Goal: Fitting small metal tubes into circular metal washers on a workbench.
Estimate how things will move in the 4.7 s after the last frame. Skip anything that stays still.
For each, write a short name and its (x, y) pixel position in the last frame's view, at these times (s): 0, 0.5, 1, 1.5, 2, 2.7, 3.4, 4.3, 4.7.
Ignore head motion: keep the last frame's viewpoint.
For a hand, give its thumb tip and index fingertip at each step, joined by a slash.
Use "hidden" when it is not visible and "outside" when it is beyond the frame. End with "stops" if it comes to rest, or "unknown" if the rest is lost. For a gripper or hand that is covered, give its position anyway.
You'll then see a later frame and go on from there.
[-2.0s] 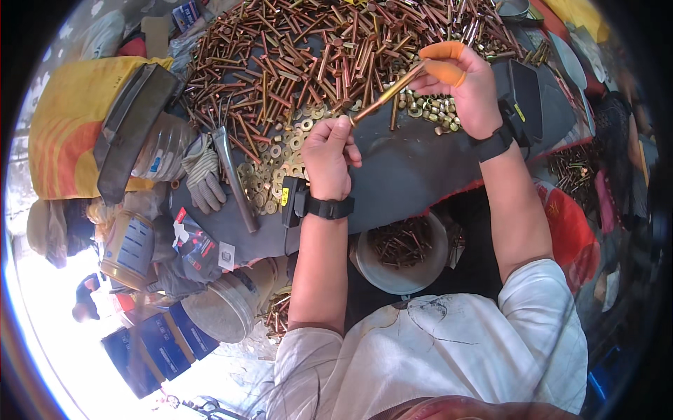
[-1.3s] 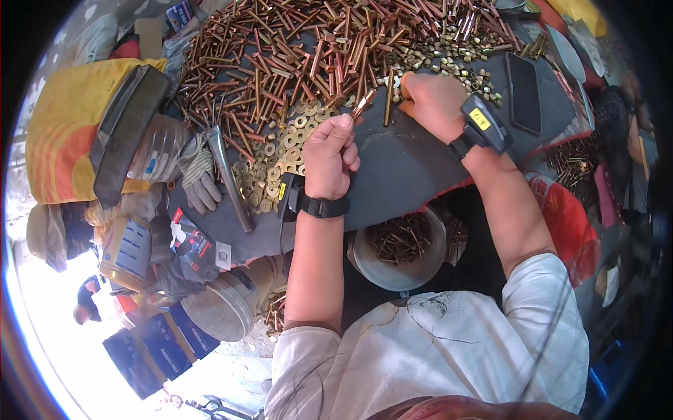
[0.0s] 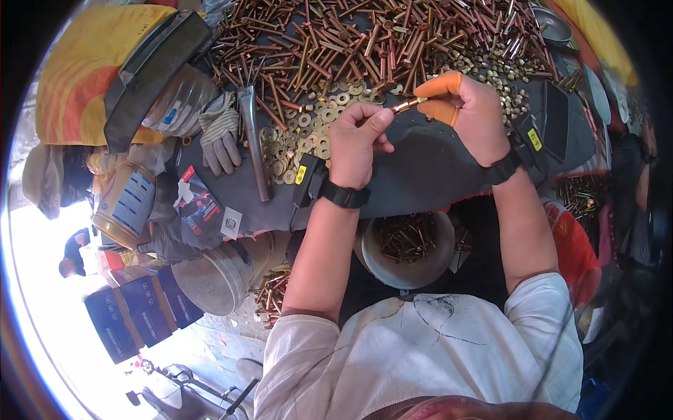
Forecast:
copper-colored bolt with washer: (393, 110) (401, 115) (403, 113) (396, 108) (416, 187) hidden hidden hidden hidden
copper-colored bolt: hidden hidden hidden hidden hidden (388, 100) (388, 103) (397, 103) (409, 98)
small metal tube: (402, 107) (409, 112) (409, 110) (398, 106) (419, 192) hidden hidden hidden hidden
small brass nut: (421, 100) (425, 108) (422, 103) (408, 99) (435, 218) hidden hidden hidden hidden
brass washer: hidden hidden hidden hidden hidden (426, 109) (412, 85) (395, 107) (405, 102)
left hand: (385, 110)/(385, 116) (392, 115)/(392, 121) (391, 114)/(390, 120) (381, 110)/(388, 119) (393, 144)/(413, 145) (383, 116)/(392, 114) (376, 113)/(387, 114) (392, 114)/(393, 108) (399, 110)/(401, 105)
right hand: (427, 105)/(423, 91) (428, 109)/(431, 102) (428, 106)/(426, 92) (478, 69)/(405, 81) (445, 96)/(434, 85) (460, 99)/(456, 84) (429, 91)/(428, 87) (532, 79)/(531, 69) (481, 59)/(469, 54)

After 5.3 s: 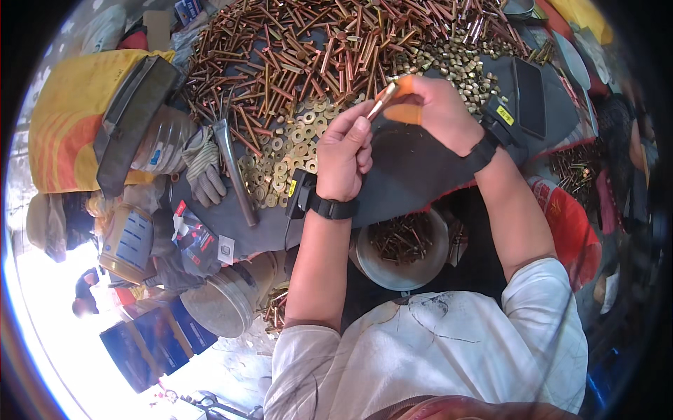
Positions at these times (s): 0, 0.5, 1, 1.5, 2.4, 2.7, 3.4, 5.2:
copper-colored bolt: (374, 110) (377, 117) (368, 129) (366, 131) (369, 124) (368, 125) (374, 129) (374, 129)
small metal tube: (383, 101) (385, 110) (368, 128) (365, 129) (377, 118) (376, 120) (378, 125) (377, 127)
small brass nut: hidden hidden hidden hidden (401, 100) (399, 109) hidden (396, 113)
left hand: (363, 118)/(370, 107) (362, 122)/(367, 118) (380, 140)/(373, 118) (380, 147)/(372, 143) (342, 120)/(359, 124) (343, 120)/(358, 123) (358, 128)/(367, 139) (355, 128)/(363, 137)
right hand: (393, 107)/(385, 95) (375, 121)/(373, 106) (376, 145)/(376, 128) (386, 149)/(382, 135) (407, 105)/(403, 86) (401, 115)/(399, 97) (403, 118)/(410, 108) (402, 110)/(396, 107)

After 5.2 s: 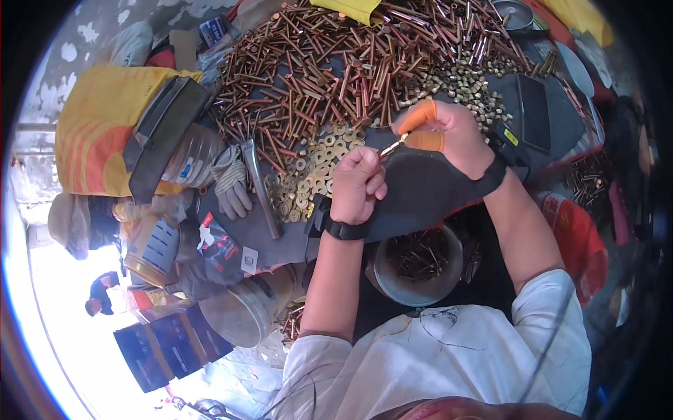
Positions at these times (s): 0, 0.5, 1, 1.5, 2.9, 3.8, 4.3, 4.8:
copper-colored bolt: (387, 151) (360, 146) (414, 264) hidden hidden hidden hidden hidden
small metal tube: (390, 149) (361, 143) (415, 266) hidden hidden hidden hidden hidden
small brass nut: (405, 136) (366, 132) hidden hidden hidden hidden hidden hidden
yellow woven sack: (347, 8) (347, 8) (347, 8) (347, 8) (325, 39) outside outside outside
left hand: (370, 151)/(377, 159) (344, 152)/(361, 158) (360, 206)/(378, 194) (340, 164)/(350, 162) (355, 131)/(316, 115) (382, 53)/(353, 14) (360, 136)/(344, 110) (342, 158)/(321, 130)
right hand: (410, 134)/(405, 131) (462, 83)/(400, 108) (483, 68)/(452, 73) unknown

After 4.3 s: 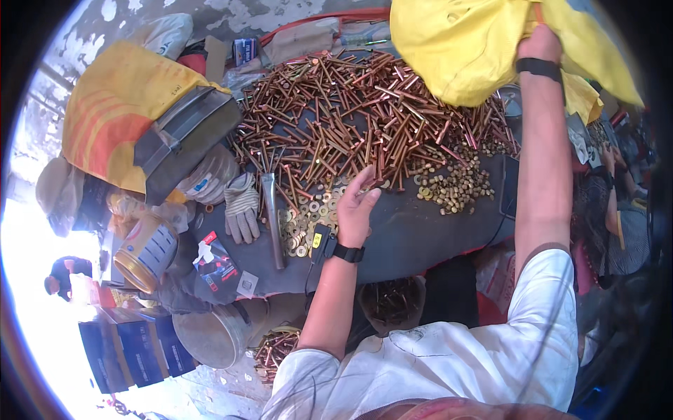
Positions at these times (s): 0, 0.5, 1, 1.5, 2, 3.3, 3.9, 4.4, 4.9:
yellow woven sack: (484, 44) (479, 37) (435, 108) (501, 21) (206, 315) (185, 340) (194, 342) stops
left hand: (378, 192)/(368, 168) (363, 209)/(348, 181) (349, 193)/(343, 169) (371, 221)/(358, 196) (254, 302)/(248, 296) (214, 364)/(203, 371) (228, 325)/(231, 325) (241, 325)/(234, 312) (305, 224)/(283, 206)
right hand: (536, 12)/(537, 3) (554, 16)/(529, 2) (574, 32)/(541, 14) (560, 15)/outside (321, 335)/(267, 250) (432, 251)/(409, 248) (422, 277)/(404, 266) (466, 237)/(453, 222) (455, 151)/(444, 144)

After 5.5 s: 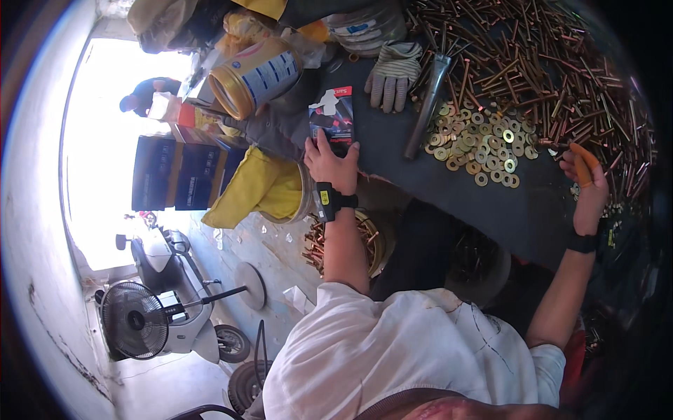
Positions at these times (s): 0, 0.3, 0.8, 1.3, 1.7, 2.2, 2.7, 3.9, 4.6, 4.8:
red and black card package: (332, 117) (299, 118) (299, 107) (315, 99) (313, 103) (319, 86) (334, 88) stops
small red and black card: hidden (359, 111) (359, 111) (359, 111) (359, 111) (359, 111) (364, 105) (342, 100) stops
left hand: (351, 146)/(318, 131) (290, 144)/(298, 130) (285, 135)/(302, 116) (270, 125)/(314, 109) (318, 130)/(317, 118) (314, 132)/(304, 117) (374, 132)/(377, 115) (506, 104)/(492, 71) (487, 97)/(486, 97) (453, 114)/(447, 111)
right hand: (581, 157)/(575, 145) (577, 155)/(571, 142) (574, 150)/(568, 138) (575, 151)/(568, 137) (576, 150)/(570, 138) (573, 151)/(566, 139) (578, 155)/(571, 140) (556, 173)/(575, 147) (497, 177)/(495, 157) (505, 185)/(502, 171)

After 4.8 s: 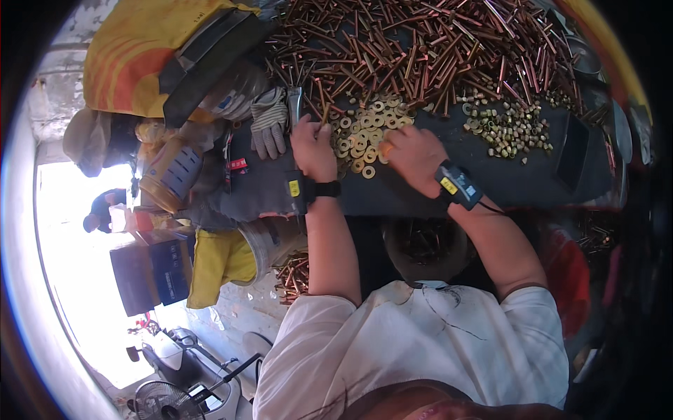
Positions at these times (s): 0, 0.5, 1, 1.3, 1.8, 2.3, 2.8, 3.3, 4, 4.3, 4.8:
copper-colored bolt: hidden (433, 122) (399, 104) (429, 122) (425, 121) (426, 112) (435, 117) (440, 129) (430, 120) (430, 125) (427, 129)
small metal tube: hidden hidden hidden hidden hidden hidden (475, 101) (448, 127) (437, 117) (438, 121) (438, 126)
small brass nut: hidden hidden hidden hidden hidden hidden hidden hidden (465, 111) (454, 115) (456, 121)
brass washer: hidden hidden (455, 152) (460, 107) (421, 126) (415, 120) (424, 121) hidden hidden hidden hidden
left hand: (327, 129)/(322, 129) (427, 135)/(422, 129) (393, 113)/(392, 108) (421, 129)/(423, 117) (417, 129)/(417, 123) (407, 119)/(412, 119) (418, 123)/(420, 122) (427, 125)/(431, 126) (422, 122)/(422, 128) (424, 125)/(424, 129) (427, 130)/(423, 131)
right hand: (400, 162)/(390, 152) (444, 143)/(447, 130) (463, 146)/(461, 133) (468, 104)/(461, 95) (439, 120)/(434, 109) (492, 87)/(493, 72) (500, 87)/(488, 88) (452, 137)/(450, 124) (471, 113)/(462, 106) (461, 121)/(459, 105) (457, 122)/(460, 113)

